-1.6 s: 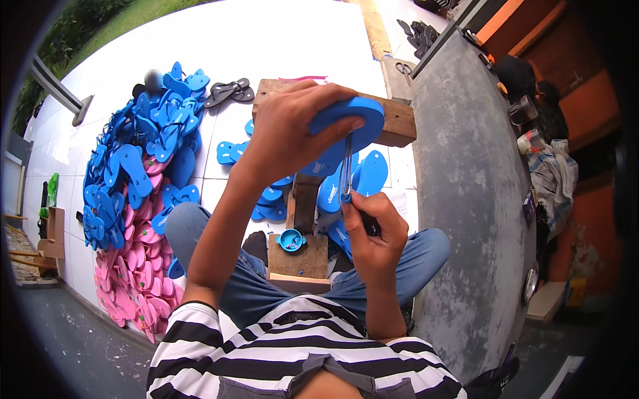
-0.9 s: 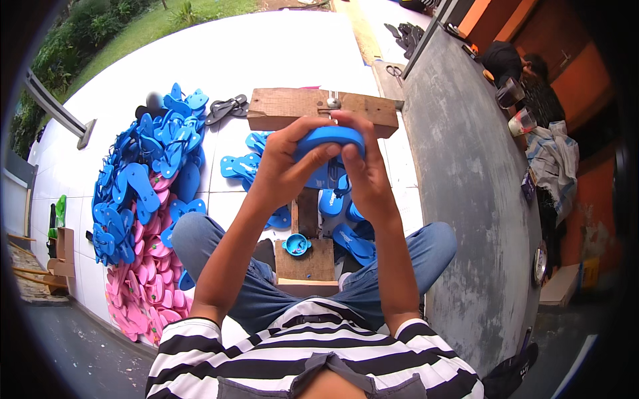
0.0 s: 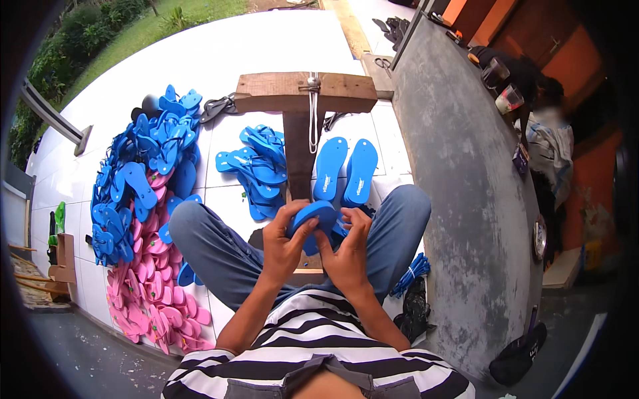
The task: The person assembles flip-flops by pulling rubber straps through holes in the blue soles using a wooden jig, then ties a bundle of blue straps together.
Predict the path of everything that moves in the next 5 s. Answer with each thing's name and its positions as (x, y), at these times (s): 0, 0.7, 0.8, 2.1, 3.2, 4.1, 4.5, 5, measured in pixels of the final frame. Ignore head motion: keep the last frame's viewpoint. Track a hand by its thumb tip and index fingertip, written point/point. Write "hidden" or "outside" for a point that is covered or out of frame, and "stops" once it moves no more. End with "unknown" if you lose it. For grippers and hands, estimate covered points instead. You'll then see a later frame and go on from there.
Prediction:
blue flip-flop sole: (313, 221) (317, 188) (322, 188) (326, 133) (323, 110) (323, 110) (323, 110) (322, 105)
blue rubber strap: hidden (299, 233) (303, 233) (319, 198) (272, 192) (308, 206) (312, 163) (324, 174)
left hand: (317, 221)/(310, 206) (291, 211)/(274, 188) (290, 212)/(276, 188) (313, 130)/(297, 105) (264, 208)/(261, 199) (314, 224)/(314, 216) (277, 135)/(278, 139) (322, 86)/(312, 72)
right hand: (323, 227)/(341, 211) (351, 190)/(311, 192) (357, 188)/(325, 186) (324, 149)/(357, 108) (347, 212)/(346, 209) (314, 213)/(302, 203) (329, 164)/(326, 158) (324, 136)/(320, 139)

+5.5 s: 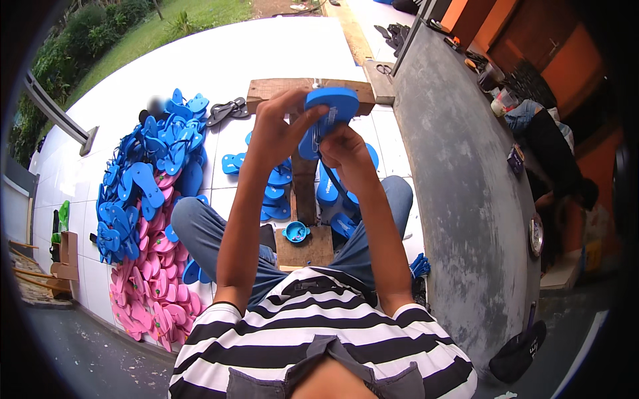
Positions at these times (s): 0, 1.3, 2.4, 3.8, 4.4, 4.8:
blue flip-flop sole: (326, 118) (327, 227) (314, 191) (307, 114) stops
blue rubber strap: (336, 185) (317, 285) hidden (288, 170) (310, 163) (308, 175)
left hand: (321, 114)/(316, 104) (330, 220)/(323, 219) (326, 203)/(303, 188) (310, 234)/(314, 219) (299, 167)/(298, 148) (311, 94)/(303, 88)
right hand: (323, 147)/(327, 146) (326, 228)/(345, 199) (335, 194)/(334, 171) (317, 233)/(313, 229) (341, 156)/(325, 166) (324, 154)/(318, 174)

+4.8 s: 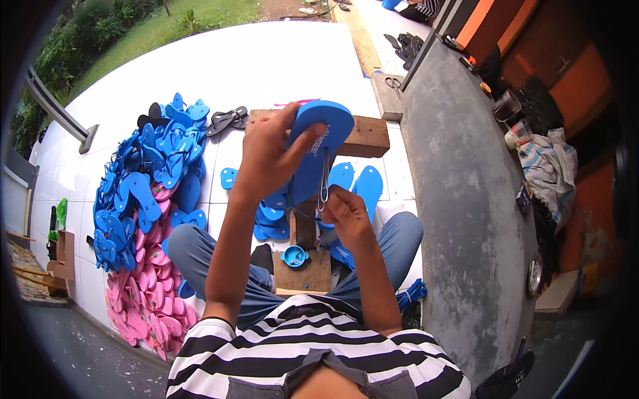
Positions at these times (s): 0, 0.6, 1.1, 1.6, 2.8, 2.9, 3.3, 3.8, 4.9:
blue flip-flop sole: (315, 148) (314, 174) (318, 207) (320, 177) (318, 303) (312, 287) (293, 248) (297, 269) (298, 236)
blue rubber strap: (312, 216) (312, 226) hidden hidden hidden hidden hidden (298, 283) (294, 237)
blue flip-flop with strap: (342, 253) (342, 253) (342, 253) (342, 253) (342, 253) (342, 253) (342, 253) (342, 253) (329, 234)
left hand: (321, 131)/(311, 121) (317, 168)/(312, 155) (314, 195)/(304, 188) (322, 177)/(302, 163) (324, 320)/(318, 306) (321, 306)/(315, 291) (299, 258)/(301, 238) (282, 260)/(285, 250) (284, 266)/(293, 249)
right hand: (331, 197)/(322, 214) (343, 174)/(328, 157) (340, 192)/(326, 183) (349, 175)/(328, 160) (319, 302)/(327, 283) (323, 290)/(326, 274) (315, 246)/(312, 233) (306, 261)/(308, 256) (340, 244)/(342, 238)

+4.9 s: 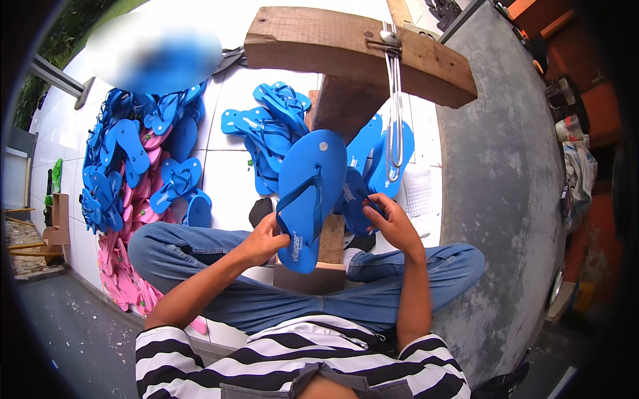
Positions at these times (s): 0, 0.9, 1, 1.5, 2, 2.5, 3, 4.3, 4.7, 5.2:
blue flip-flop sole: (310, 198) (246, 158) (247, 159) (295, 189) (288, 212) (260, 122) stops
blue rubber strap: (305, 199) (255, 150) (257, 149) (273, 172) (289, 194) (257, 115) (260, 117) hidden hidden hidden
blue flip-flop with strap: (353, 202) (326, 190) (321, 188) (291, 201) (276, 185) (250, 116) stops
blue flip-flop sole: (363, 143) (363, 143) (363, 143) (363, 143) (363, 143) (363, 143) (358, 141) (377, 180) (394, 141) (374, 74)
left hand: (290, 237)/(302, 214) (260, 185)/(261, 166) (258, 184)/(257, 168) (284, 212)/(292, 201) (295, 227)/(295, 220) (262, 141)/(253, 137) (274, 167)/(264, 152) (360, 224)/(346, 187) (385, 193)/(355, 128) (362, 78)/(336, 22)
right hand: (361, 213)/(363, 204) (361, 199)/(360, 191) (353, 203)/(352, 196) (320, 205)/(324, 204) (310, 194)/(312, 204) (319, 183)/(320, 185) (335, 166)/(366, 155) (367, 208)/(405, 188) (387, 191)/(422, 146) (374, 118)/(394, 132)

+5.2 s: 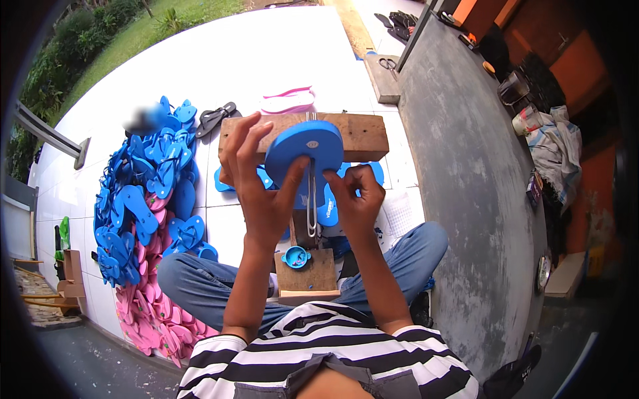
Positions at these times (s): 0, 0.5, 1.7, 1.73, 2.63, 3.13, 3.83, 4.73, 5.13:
blue flip-flop sole: (372, 176) (367, 188) (317, 238) (317, 236) (315, 170) stops
left hand: (300, 161)/(270, 131) (306, 239)/(302, 228) (309, 252)/(296, 229) (309, 253)/(296, 228) (268, 182)/(227, 154) (300, 252)/(299, 240) (327, 277)/(332, 272) (334, 282)/(335, 276) (336, 276)/(337, 270)
right hand: (324, 178)/(343, 184) (354, 204)/(382, 197) (327, 245)/(341, 228) (327, 245)/(340, 226) (340, 184)/(365, 164) (336, 250)/(340, 246) (340, 244)/(344, 238) (469, 251)/(470, 247) (407, 283)/(409, 289)

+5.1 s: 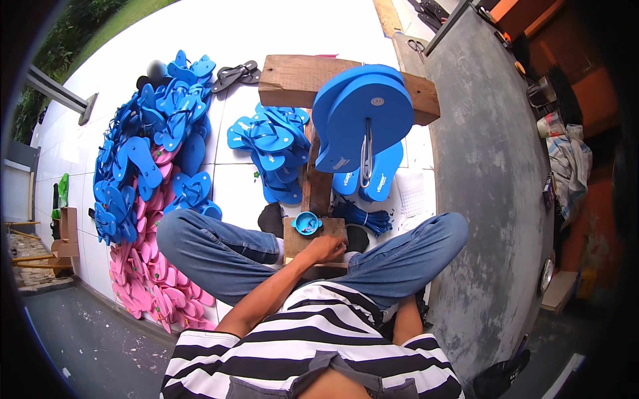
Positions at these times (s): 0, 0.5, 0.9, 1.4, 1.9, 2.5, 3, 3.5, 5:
bundle of blue straps: hidden (456, 296) (399, 240) (353, 227) (343, 233) (341, 226) (331, 220) (331, 222) (353, 212)
left hand: (344, 249)/(345, 242) (365, 224)/(369, 220) (394, 221)/(397, 213) (344, 178)/(378, 194) (343, 193)/(358, 216) (346, 204)/(349, 212) (330, 194)/(343, 207) (332, 186)/(355, 202) (361, 216)/(358, 202)
right hand: (410, 266)/(410, 273) (466, 293)/(467, 294) (403, 257)/(416, 228) (371, 228)/(375, 212) (360, 225)/(360, 224) (353, 224)/(355, 224) (344, 227)/(348, 224) (357, 209)/(360, 223) (363, 226)/(369, 221)

